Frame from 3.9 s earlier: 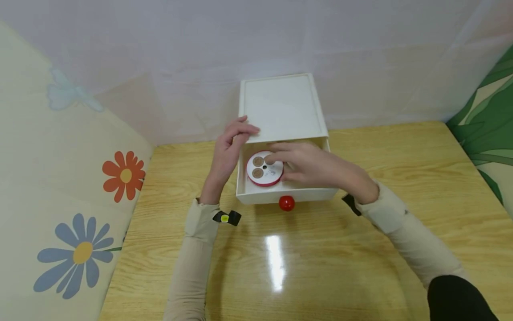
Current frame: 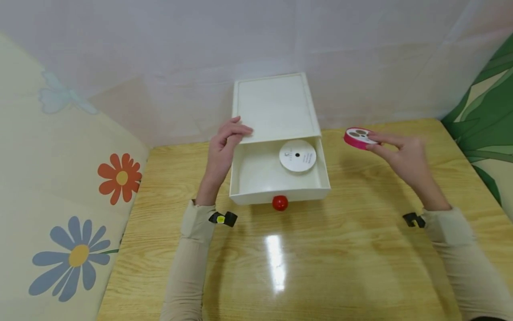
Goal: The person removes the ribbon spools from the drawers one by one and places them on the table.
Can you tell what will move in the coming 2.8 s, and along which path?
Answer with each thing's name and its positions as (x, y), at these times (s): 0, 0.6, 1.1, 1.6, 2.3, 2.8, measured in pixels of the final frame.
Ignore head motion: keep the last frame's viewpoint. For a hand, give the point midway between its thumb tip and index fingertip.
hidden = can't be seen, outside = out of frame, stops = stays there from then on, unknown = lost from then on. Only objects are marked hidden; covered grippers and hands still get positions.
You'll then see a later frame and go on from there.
pink ribbon spool: (362, 138) (350, 146) (348, 156) stops
right hand: (360, 141) (347, 148) (345, 157) (342, 162) (342, 153) (333, 141)

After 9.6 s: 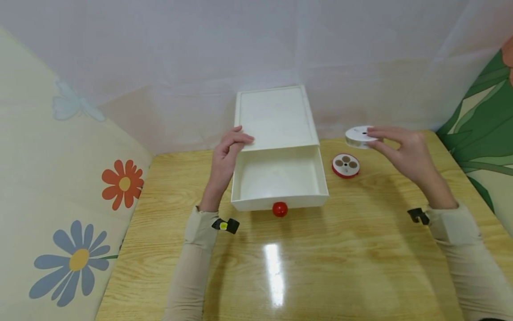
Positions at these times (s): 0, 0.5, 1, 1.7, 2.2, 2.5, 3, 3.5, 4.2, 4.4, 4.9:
white spool of silver ribbon: (364, 136) (366, 139) (366, 143) (368, 150) (369, 155) (373, 159) (373, 160) stops
right hand: (360, 139) (362, 141) (362, 145) (363, 150) (365, 154) (368, 156) (369, 158) (370, 162) (365, 162) (355, 158) (331, 187)

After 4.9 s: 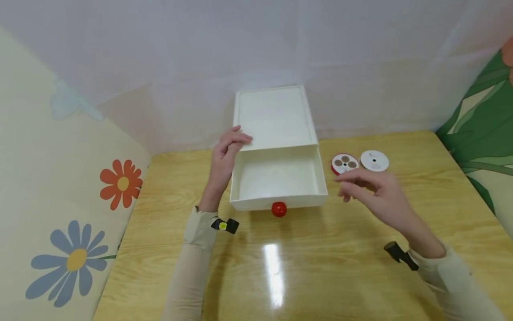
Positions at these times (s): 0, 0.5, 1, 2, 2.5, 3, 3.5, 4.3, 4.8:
white top drawer with red knob: (279, 200) (279, 200) (278, 200) (279, 197) (278, 190) (277, 179) (276, 169) (276, 159) (275, 157)
right hand: (330, 186) (289, 221) (271, 215) (272, 209) (270, 203) (268, 190) (266, 178) (266, 166) (265, 163)

